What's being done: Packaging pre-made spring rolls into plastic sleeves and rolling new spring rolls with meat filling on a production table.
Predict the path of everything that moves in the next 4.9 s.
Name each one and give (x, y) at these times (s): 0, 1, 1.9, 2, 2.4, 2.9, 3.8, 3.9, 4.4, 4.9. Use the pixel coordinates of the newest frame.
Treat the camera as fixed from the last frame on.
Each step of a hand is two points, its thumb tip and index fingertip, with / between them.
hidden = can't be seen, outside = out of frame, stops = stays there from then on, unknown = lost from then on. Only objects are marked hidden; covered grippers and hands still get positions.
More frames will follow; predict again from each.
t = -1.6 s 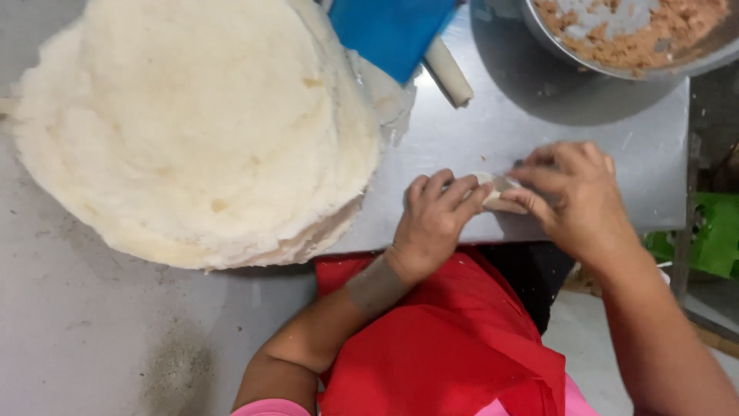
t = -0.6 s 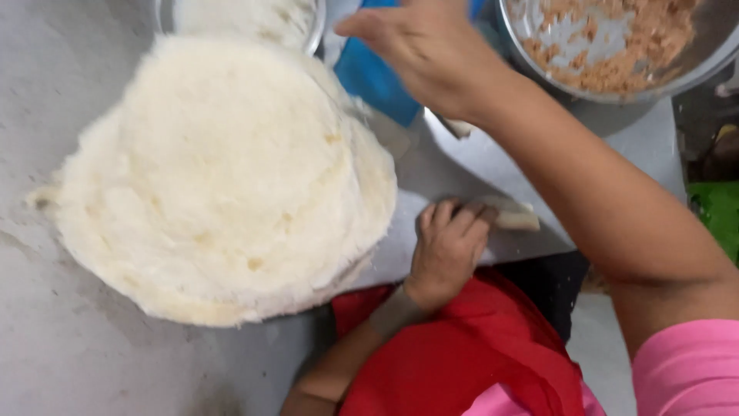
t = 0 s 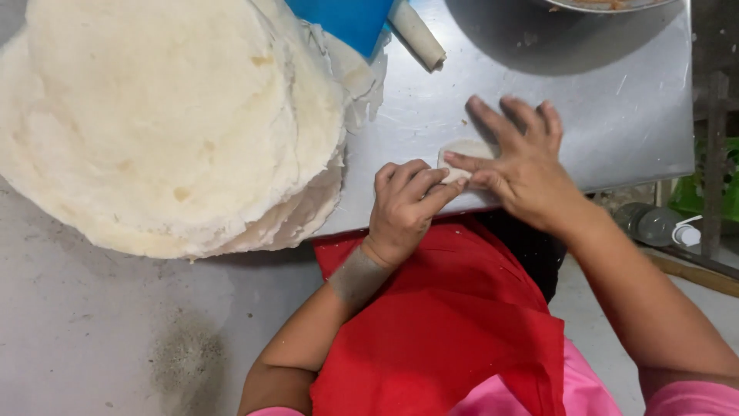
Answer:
spring roll: (464, 171) (475, 174) (468, 177) (464, 173) (473, 169) (486, 155) (476, 182) (477, 157) (365, 62) (380, 47)
left hand: (444, 177)/(464, 180) (441, 183)/(463, 185) (436, 182)/(458, 184) (444, 183)/(453, 189) (453, 176)/(462, 168) (465, 163)/(469, 151) (454, 189)/(453, 157) (433, 183)/(426, 144) (407, 174)/(400, 142) (394, 177)/(395, 150)
right hand: (482, 172)/(449, 153) (527, 175)/(494, 165) (503, 170)/(483, 152) (468, 176)/(449, 161) (479, 177)/(487, 159) (486, 160)/(494, 139) (495, 181)/(490, 160) (495, 150)/(490, 132) (414, 109)/(411, 76) (390, 82)/(390, 50)

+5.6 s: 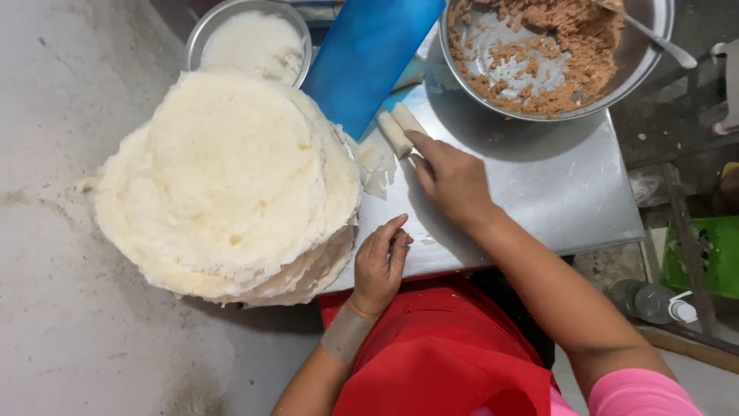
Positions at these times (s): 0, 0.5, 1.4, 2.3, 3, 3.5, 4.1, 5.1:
large metal bowl of meat filling: (554, 40) (554, 40) (566, 77) (566, 151) (568, 151) (557, 149) (550, 149) (556, 145)
metal fork: (644, 30) (631, 19) (640, 55) (587, 116) (548, 157) (567, 162) (601, 107) (526, 120)
left hand: (403, 236)/(405, 215) (405, 231)/(407, 209) (459, 109)/(462, 96) (456, 162)/(464, 138) (456, 164)/(458, 135) (454, 166)/(459, 142) (452, 170)/(451, 137) (452, 160)/(457, 140)
right hand: (417, 152)/(412, 138) (646, 25)/(676, 25) (684, 82)/(670, 63) (637, 125)/(602, 110) (611, 146)/(561, 137) (611, 169)/(595, 163) (647, 133)/(619, 116) (569, 107)/(566, 122)

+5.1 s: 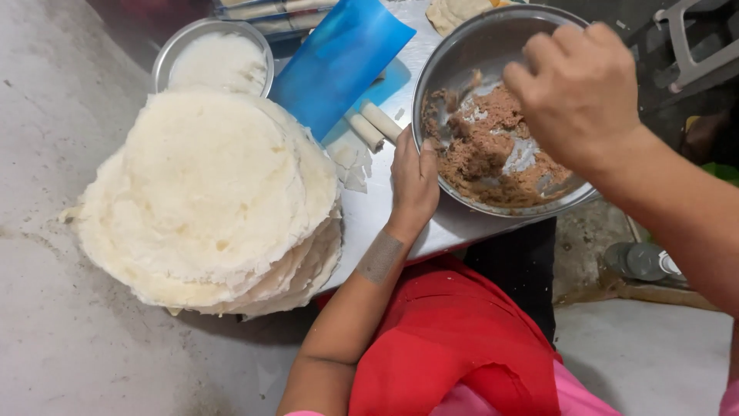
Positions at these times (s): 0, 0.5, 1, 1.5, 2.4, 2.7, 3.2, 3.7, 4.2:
large metal bowl of meat filling: (514, 110) (528, 111) (526, 119) (521, 115) (520, 113) (521, 113) (520, 111) (521, 117) (523, 117)
metal fork: (476, 83) (477, 68) (510, 122) (595, 93) (607, 100) (562, 156) (607, 78) (586, 173) (580, 166)
left hand: (424, 143)/(426, 125) (423, 139)/(433, 131) (422, 140)/(430, 126) (421, 138)/(427, 126) (421, 136)/(424, 123) (419, 136)/(425, 122) (420, 140)/(422, 117) (419, 138)/(416, 115) (418, 141)/(415, 115)
right hand: (521, 75)/(520, 88) (521, 56)/(524, 73) (556, 123)/(525, 112) (627, 100)/(616, 89) (620, 112)/(634, 103) (603, 162)/(585, 154) (669, 89)/(650, 73) (659, 168)/(614, 168) (606, 157)/(594, 154)

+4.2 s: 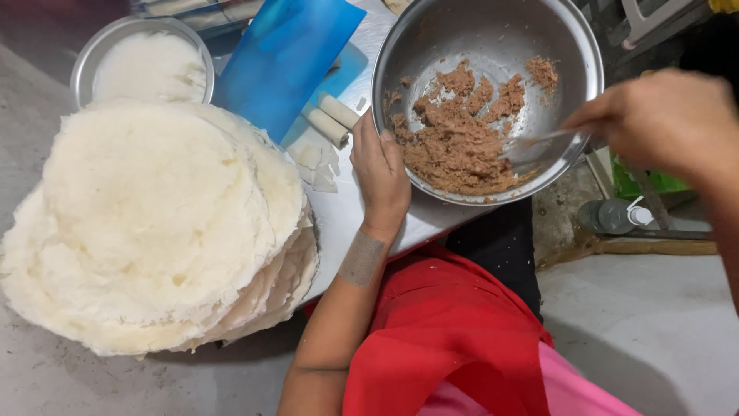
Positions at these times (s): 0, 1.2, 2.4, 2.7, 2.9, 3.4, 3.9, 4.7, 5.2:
metal fork: (550, 136) (579, 53) (530, 121) (538, 65) (510, 102) (556, 61) (496, 120) (490, 64) (482, 125)
right hand: (574, 124)/(562, 122) (631, 44)/(629, 52) (576, 99)/(555, 102) (585, 51)/(563, 50) (545, 83)/(527, 86) (588, 51)/(574, 54) (539, 121)/(510, 114) (540, 64)/(517, 57) (537, 114)/(500, 116)

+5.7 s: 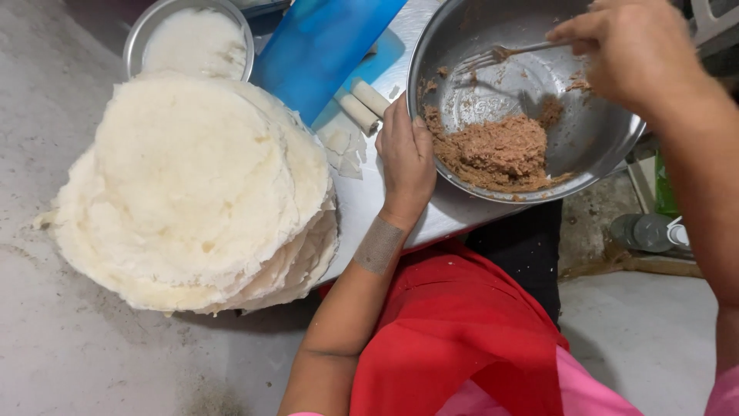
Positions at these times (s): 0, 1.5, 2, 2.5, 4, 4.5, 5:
metal fork: (515, 51) (606, 65) (632, 85) (615, 76) (469, 101) (515, 37) (514, 45)
right hand: (593, 49)/(559, 33) (678, 61)/(649, 41) (709, 66)/(657, 76) (685, 99)/(648, 77) (538, 66)/(502, 72) (604, 48)/(555, 37) (628, 32)/(617, 28)

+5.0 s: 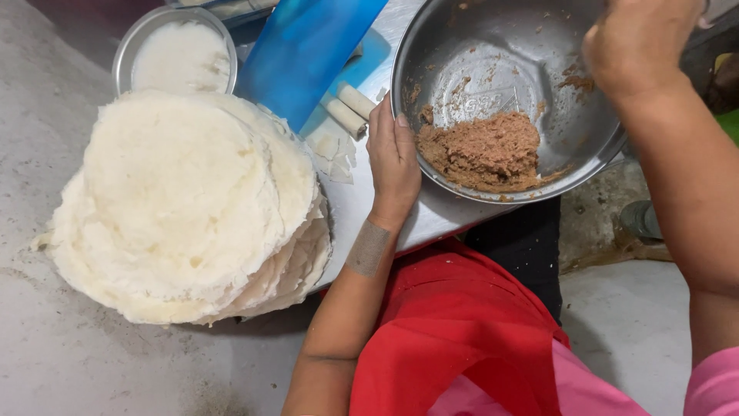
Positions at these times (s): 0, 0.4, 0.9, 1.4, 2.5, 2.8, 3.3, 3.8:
metal fork: (503, 37) (501, 43) (508, 36) (515, 29) (477, 89) (484, 70) (509, 154) (473, 99)
right hand: (623, 16)/(611, 13) (582, 63)/(539, 33) (634, 10)/(632, 16) (598, 29)/(563, 10) (549, 76)/(509, 75) (553, 67)/(513, 56) (564, 144)/(529, 139) (541, 88)/(515, 84)

